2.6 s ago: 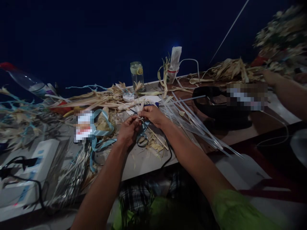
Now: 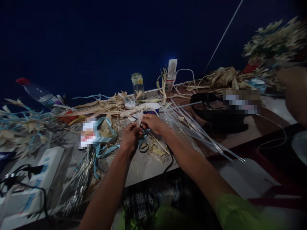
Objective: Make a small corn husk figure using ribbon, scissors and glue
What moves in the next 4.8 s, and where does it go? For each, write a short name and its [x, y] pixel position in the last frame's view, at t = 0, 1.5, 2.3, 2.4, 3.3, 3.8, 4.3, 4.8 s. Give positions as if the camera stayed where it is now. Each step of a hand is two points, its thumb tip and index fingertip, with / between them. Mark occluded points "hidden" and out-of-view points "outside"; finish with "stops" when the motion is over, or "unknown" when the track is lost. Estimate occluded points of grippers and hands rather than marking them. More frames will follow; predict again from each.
small pale corn husk piece: [140, 120] [127, 118] [127, 118] [126, 118] [134, 117] [138, 118] stops
left hand: [141, 126]/[139, 126] [132, 122]/[128, 123] [130, 122]/[128, 122] [130, 122]/[128, 122] [137, 125]/[136, 123] [140, 126]/[139, 127] [139, 125]/[138, 127] [142, 126]/[140, 125]
right hand: [139, 120]/[141, 123] [137, 123]/[135, 124] [134, 126]/[131, 125] [134, 127]/[131, 126] [136, 121]/[134, 120] [139, 123]/[139, 124] [136, 119]/[138, 122] [137, 119]/[141, 122]

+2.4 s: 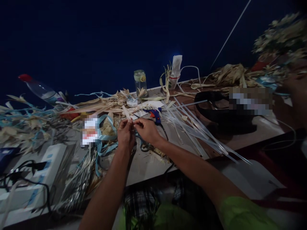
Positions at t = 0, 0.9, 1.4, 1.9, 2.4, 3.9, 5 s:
small pale corn husk piece: [129, 116] [137, 116] [141, 116] [140, 116] [142, 116] [136, 117] [135, 116]
blue hot glue gun: [155, 115] [155, 115] [155, 115] [155, 115] [155, 115] [155, 113] [160, 106]
left hand: [132, 120]/[130, 120] [139, 124]/[138, 122] [142, 125]/[141, 126] [142, 124]/[140, 126] [144, 125]/[142, 124] [138, 122]/[137, 122] [139, 123]/[136, 122]
right hand: [136, 126]/[133, 125] [138, 119]/[136, 119] [141, 122]/[142, 123] [139, 118]/[140, 121] [140, 118]/[143, 121] [155, 113]/[157, 115] [161, 101]/[154, 105]

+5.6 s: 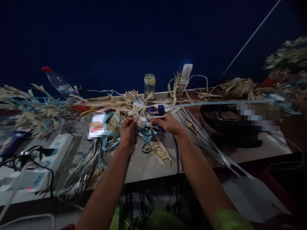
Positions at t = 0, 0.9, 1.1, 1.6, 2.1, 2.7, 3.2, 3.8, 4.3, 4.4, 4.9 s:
blue hot glue gun: [157, 111] [154, 114] [155, 114] [155, 113] [154, 114] [153, 115] [154, 114] [166, 112] [166, 114] [165, 115] [162, 113]
right hand: [152, 119]/[152, 125] [149, 122]/[150, 124] [150, 121]/[149, 122] [150, 120]/[150, 123] [149, 121]/[149, 123] [149, 123]/[148, 123] [150, 122]/[149, 123] [164, 103]/[160, 110] [165, 108]/[164, 110] [164, 109]/[164, 111] [162, 113]/[161, 112]

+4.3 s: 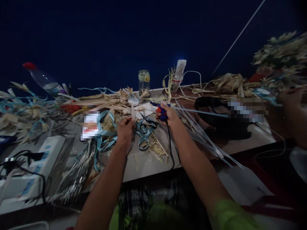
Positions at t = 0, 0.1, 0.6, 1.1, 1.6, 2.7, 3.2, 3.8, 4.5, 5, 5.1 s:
right hand: [160, 105]/[160, 107] [160, 106]/[159, 108] [158, 111]/[157, 109] [160, 111]/[163, 112] [149, 114]/[148, 116] [145, 129]/[144, 131] [147, 122]/[144, 122] [147, 122]/[145, 123] [147, 128]/[143, 128] [144, 129]/[141, 128] [142, 130]/[141, 128]

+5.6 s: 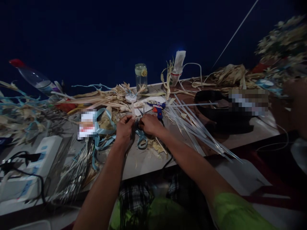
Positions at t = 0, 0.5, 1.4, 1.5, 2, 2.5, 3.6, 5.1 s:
right hand: [140, 126]/[141, 125] [141, 123]/[141, 123] [143, 121]/[142, 120] [143, 121]/[142, 120] [142, 113]/[138, 110] [139, 113]/[138, 114] [140, 115]/[139, 117] [138, 119]/[139, 119]

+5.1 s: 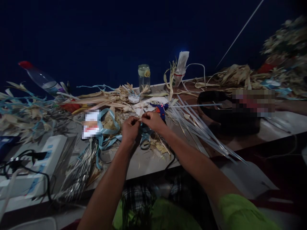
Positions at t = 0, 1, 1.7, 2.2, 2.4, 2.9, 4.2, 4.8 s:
small pale corn husk piece: [141, 114] [139, 114] [142, 116] [139, 111] [139, 112] [135, 111] [138, 111] [134, 109]
black-handled scissors: [150, 119] [150, 119] [150, 119] [150, 119] [150, 119] [150, 119] [148, 118] [152, 100]
left hand: [141, 121]/[141, 121] [139, 120]/[140, 121] [141, 122]/[144, 118] [140, 119]/[139, 117] [141, 119]/[139, 118] [138, 117]/[137, 118] [139, 118]/[138, 118] [135, 116]/[135, 118]
right hand: [141, 119]/[142, 119] [141, 119]/[141, 119] [144, 118]/[144, 120] [141, 116]/[142, 121] [143, 112]/[144, 116] [152, 104]/[150, 107] [146, 124]/[151, 121] [151, 108]/[153, 99]

